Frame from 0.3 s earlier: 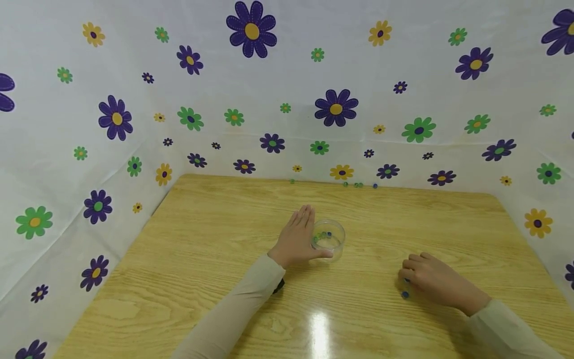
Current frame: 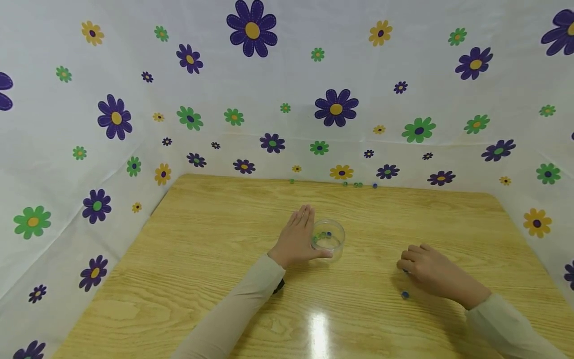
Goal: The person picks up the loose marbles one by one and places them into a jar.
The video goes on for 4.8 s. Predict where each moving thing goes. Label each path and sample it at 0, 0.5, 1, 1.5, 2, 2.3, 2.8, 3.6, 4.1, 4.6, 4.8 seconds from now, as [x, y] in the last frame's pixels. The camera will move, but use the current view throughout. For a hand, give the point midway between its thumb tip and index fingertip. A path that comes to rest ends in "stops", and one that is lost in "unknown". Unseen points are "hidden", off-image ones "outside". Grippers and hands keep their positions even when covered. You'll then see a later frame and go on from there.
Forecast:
blue glass marble: [405, 272] [399, 254] [381, 241] [359, 231] [346, 231] [341, 231] [334, 237] stops
right hand: [387, 265] [379, 249] [361, 236] [344, 228] [331, 229] [327, 229] [328, 229] [342, 234] [357, 245] [373, 265] [378, 271]

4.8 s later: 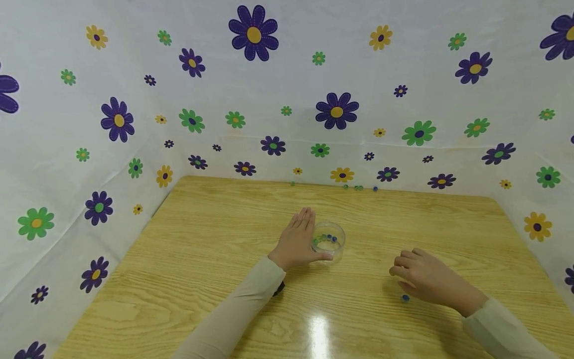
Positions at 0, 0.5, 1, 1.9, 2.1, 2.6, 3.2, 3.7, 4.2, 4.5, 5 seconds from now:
blue glass marble: [405, 298] [405, 298] [406, 296] [407, 294] [405, 294] [400, 295] [388, 284] [374, 272] [360, 251] [350, 241] [343, 236]
right hand: [379, 274] [383, 285] [386, 289] [388, 288] [387, 289] [382, 291] [371, 277] [358, 264] [344, 247] [336, 239] [329, 234]

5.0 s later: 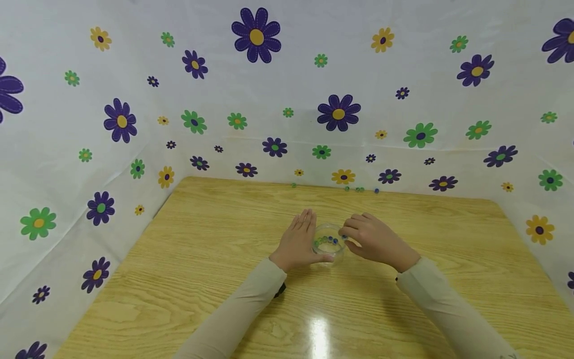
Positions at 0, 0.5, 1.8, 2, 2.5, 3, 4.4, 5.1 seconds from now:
blue glass marble: [344, 237] [328, 243] stops
right hand: [330, 235] [329, 235] [345, 224] [350, 219] [359, 202] [363, 196] stops

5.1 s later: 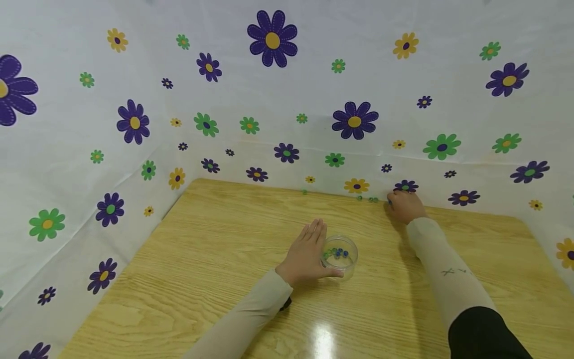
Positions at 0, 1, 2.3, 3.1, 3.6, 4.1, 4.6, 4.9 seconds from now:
dark blue glass marble: [390, 202] [393, 210] [396, 224] [371, 240] [355, 252] [347, 254] hidden hidden
right hand: [375, 202] [376, 210] [377, 219] [354, 233] [340, 244] [335, 248] [337, 246] [339, 242]

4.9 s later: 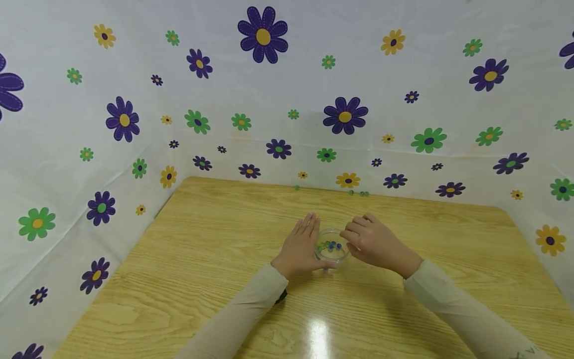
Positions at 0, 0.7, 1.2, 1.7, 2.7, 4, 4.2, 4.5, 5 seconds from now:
right hand: [332, 235] [341, 216] [351, 202] [354, 196] [355, 194] [351, 194] [352, 194] [354, 198] [356, 203]

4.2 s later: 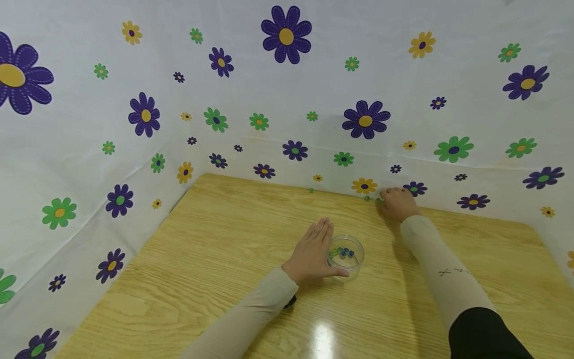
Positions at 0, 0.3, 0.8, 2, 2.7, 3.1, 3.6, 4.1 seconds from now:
green glass marble: [381, 199] [384, 201] [388, 206] [404, 210] [396, 216] [389, 223] [379, 235] [366, 246]
right hand: [367, 200] [370, 204] [371, 209] [386, 208] [379, 213] [373, 220] [362, 230] [351, 241]

